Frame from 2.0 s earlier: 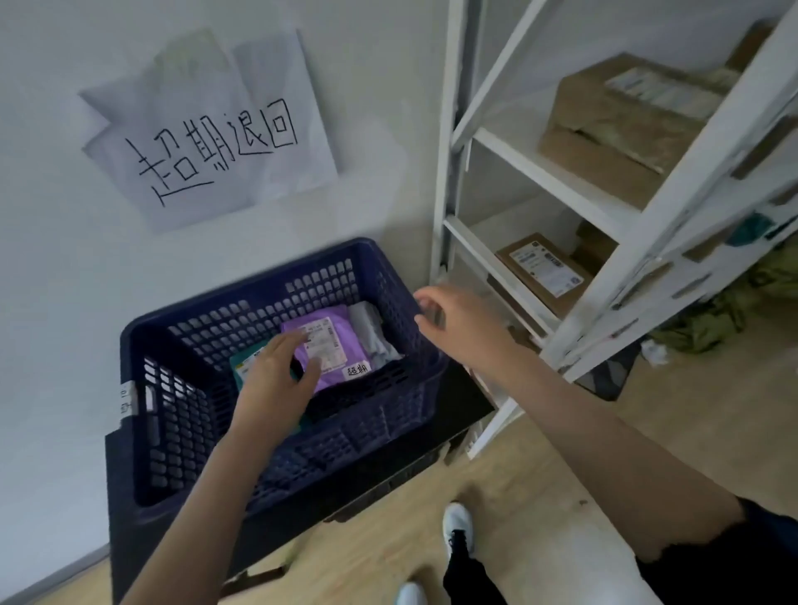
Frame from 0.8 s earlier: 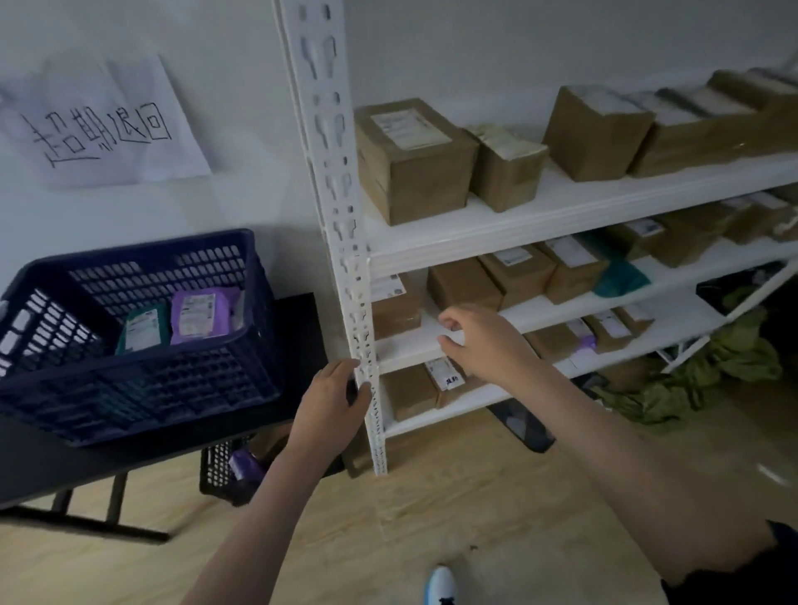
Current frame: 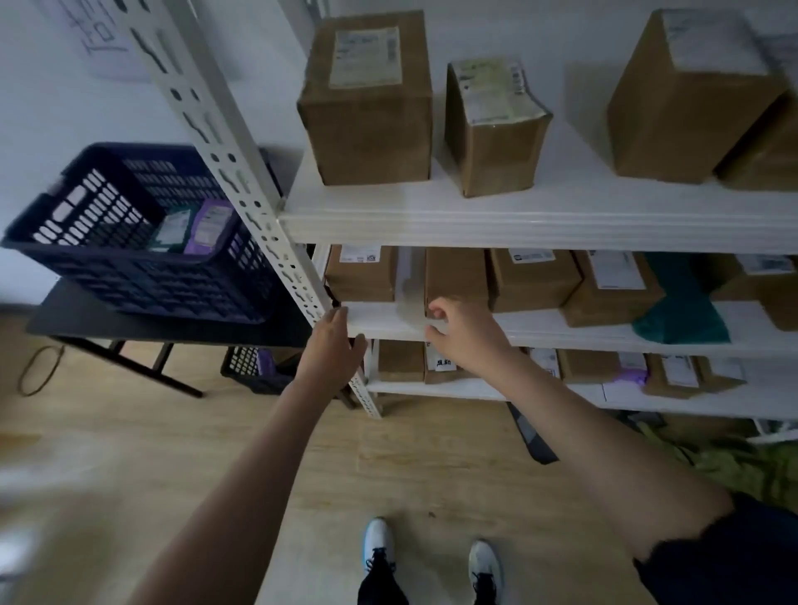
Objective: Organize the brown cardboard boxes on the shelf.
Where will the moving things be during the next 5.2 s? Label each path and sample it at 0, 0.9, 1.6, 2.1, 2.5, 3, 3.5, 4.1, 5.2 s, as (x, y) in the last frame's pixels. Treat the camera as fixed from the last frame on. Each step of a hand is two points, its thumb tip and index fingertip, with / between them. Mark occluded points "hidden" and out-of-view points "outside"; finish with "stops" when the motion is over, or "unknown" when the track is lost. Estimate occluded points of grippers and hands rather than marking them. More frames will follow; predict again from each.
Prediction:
brown cardboard box with white label: (362, 271) (359, 273) (390, 297) (385, 289) (382, 312) (383, 318) (389, 315) (376, 272) (376, 271)
left hand: (362, 334)/(345, 309) (377, 305)/(325, 281) (377, 358)/(362, 330) (383, 343)/(368, 299) (370, 378)/(354, 324) (370, 388)/(354, 332) (376, 374)/(362, 323) (372, 304)/(350, 269) (436, 371)/(425, 336)
right hand: (427, 327)/(432, 309) (396, 284)/(409, 273) (430, 355)/(446, 341) (403, 331)/(426, 306) (398, 382)/(427, 333) (403, 395)/(433, 343) (399, 374)/(423, 332) (391, 297)/(407, 275) (525, 367)/(534, 339)

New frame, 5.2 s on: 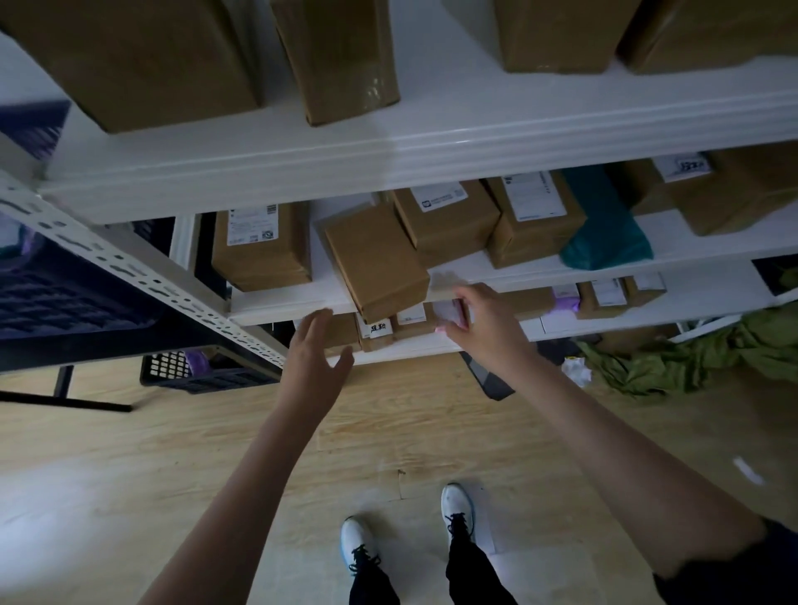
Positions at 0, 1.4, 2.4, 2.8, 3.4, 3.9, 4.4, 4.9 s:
small narrow brown cardboard box: (374, 259) (340, 266) (350, 277) (341, 291) (324, 240) stops
left hand: (348, 349)/(330, 311) (336, 326)/(322, 303) (343, 355)/(314, 297) (337, 369)/(306, 311) (334, 286)/(308, 271) (344, 337)/(342, 325) (427, 302)/(396, 272) (443, 267)/(392, 226)
right hand: (446, 325)/(453, 292) (365, 318)/(373, 270) (387, 348)/(396, 284) (378, 362)/(382, 293) (349, 282)/(352, 248) (460, 292)/(468, 264) (465, 268)/(491, 237) (466, 237)/(483, 213)

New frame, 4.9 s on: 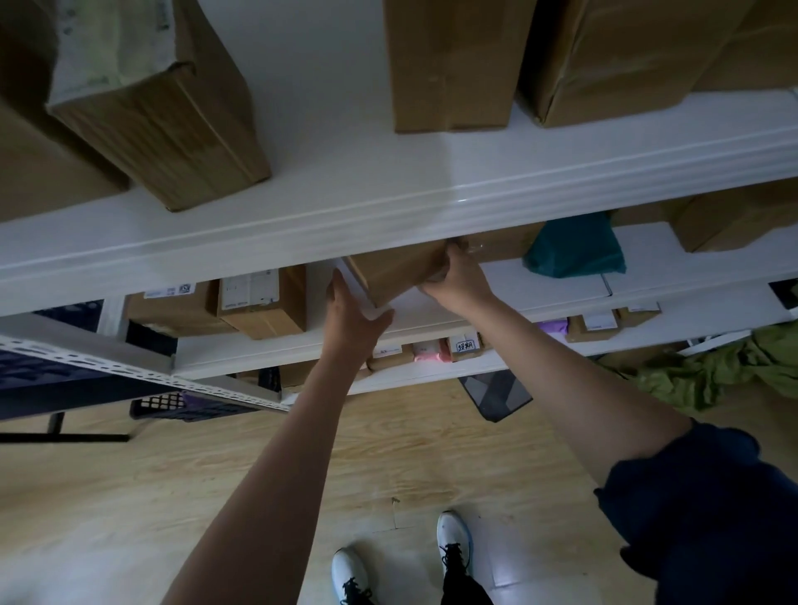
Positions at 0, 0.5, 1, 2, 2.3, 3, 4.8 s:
brown cardboard box with yellow-marked label: (394, 271) (383, 315) (393, 328) (308, 443) (308, 442) (358, 315) (366, 292)
left hand: (393, 313)/(338, 271) (389, 403)/(358, 357) (398, 406)/(362, 344) (315, 518)/(275, 440) (317, 515)/(277, 434) (362, 392)/(331, 328) (475, 246)/(449, 254)
right hand: (414, 281)/(435, 252) (440, 379)/(451, 368) (424, 400)/(431, 327) (370, 515)/(401, 412) (364, 514)/(399, 413) (383, 385)/(397, 324) (556, 217)/(551, 210)

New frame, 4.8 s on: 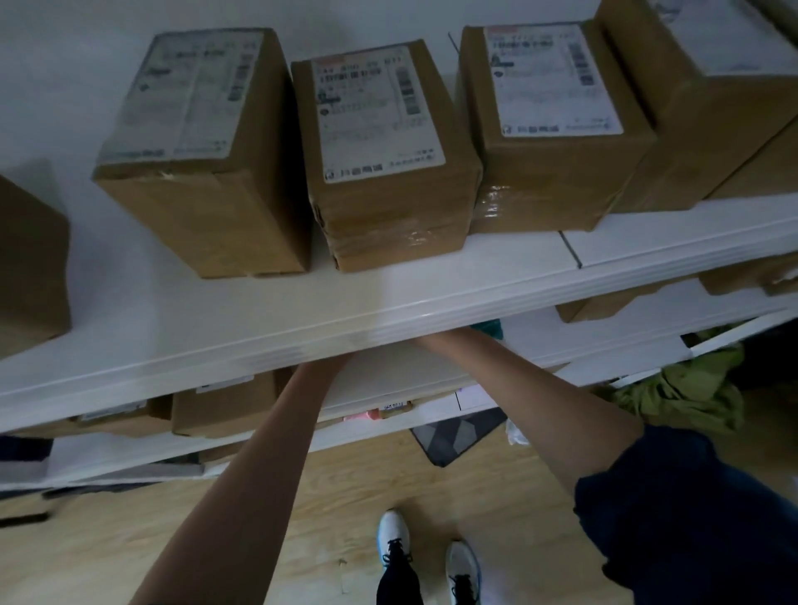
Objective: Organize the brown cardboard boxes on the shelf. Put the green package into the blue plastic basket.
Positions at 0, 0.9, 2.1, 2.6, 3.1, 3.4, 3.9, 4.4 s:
brown cardboard box with blue-marked label: hidden (409, 438) (361, 369) (341, 363) (337, 358) stops
long green package: (487, 329) (487, 329) (487, 329) (487, 329) (487, 329) (470, 357) (474, 359) (408, 387)
left hand: (368, 325)/(350, 329) (426, 515)/(363, 454) (357, 424)/(324, 384) (337, 410)/(305, 390) (423, 415)/(413, 391) (425, 412)/(420, 388) (458, 413)/(443, 389) (395, 453)/(387, 433)
right hand: (439, 297)/(436, 289) (448, 505)/(454, 436) (382, 422)/(388, 389) (393, 392)/(392, 359) (550, 381)/(549, 383) (536, 399)/(527, 399) (537, 392)/(515, 354) (445, 427)/(419, 392)

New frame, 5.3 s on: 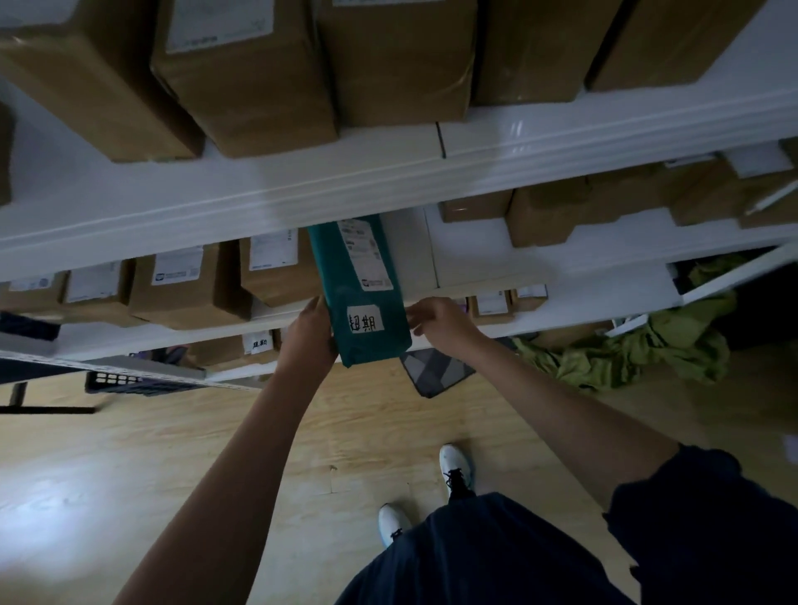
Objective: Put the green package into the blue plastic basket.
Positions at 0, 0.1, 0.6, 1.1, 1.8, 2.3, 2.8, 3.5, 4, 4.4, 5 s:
long green package: (359, 289) (365, 290) (368, 287) (400, 279) (394, 282) (392, 285) (385, 294) (235, 394) outside outside outside
left hand: (333, 332)/(335, 305) (343, 323)/(345, 306) (322, 337)/(334, 310) (364, 327)/(370, 305) (345, 333)/(358, 309) (371, 314)/(364, 322) (376, 349)/(357, 330) (254, 498)/(226, 464) outside outside outside
right hand: (424, 323)/(410, 318) (431, 311)/(419, 317) (411, 313)/(411, 324) (454, 295)/(444, 295) (444, 294)/(449, 309) (426, 307)/(436, 316) (427, 325)/(430, 321) (306, 449)/(314, 429) outside outside outside

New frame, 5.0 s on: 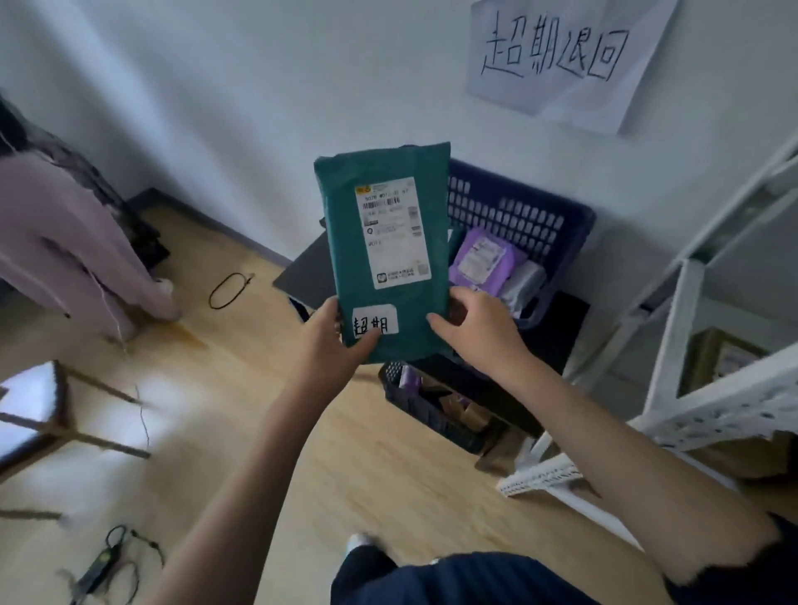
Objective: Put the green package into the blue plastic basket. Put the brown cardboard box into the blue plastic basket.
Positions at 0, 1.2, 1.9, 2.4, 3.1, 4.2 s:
long green package: (389, 250) (475, 252) (473, 255) (473, 247) (473, 247) hidden
left hand: (376, 331)/(361, 304) (437, 282)/(438, 278) (440, 267)/(436, 262) (401, 199)/(409, 181) (451, 341)/(469, 309) outside
right hand: (429, 314)/(432, 299) (473, 286)/(480, 293) (482, 278)/(488, 279) (475, 231)/(493, 224) (527, 398)/(557, 388) outside

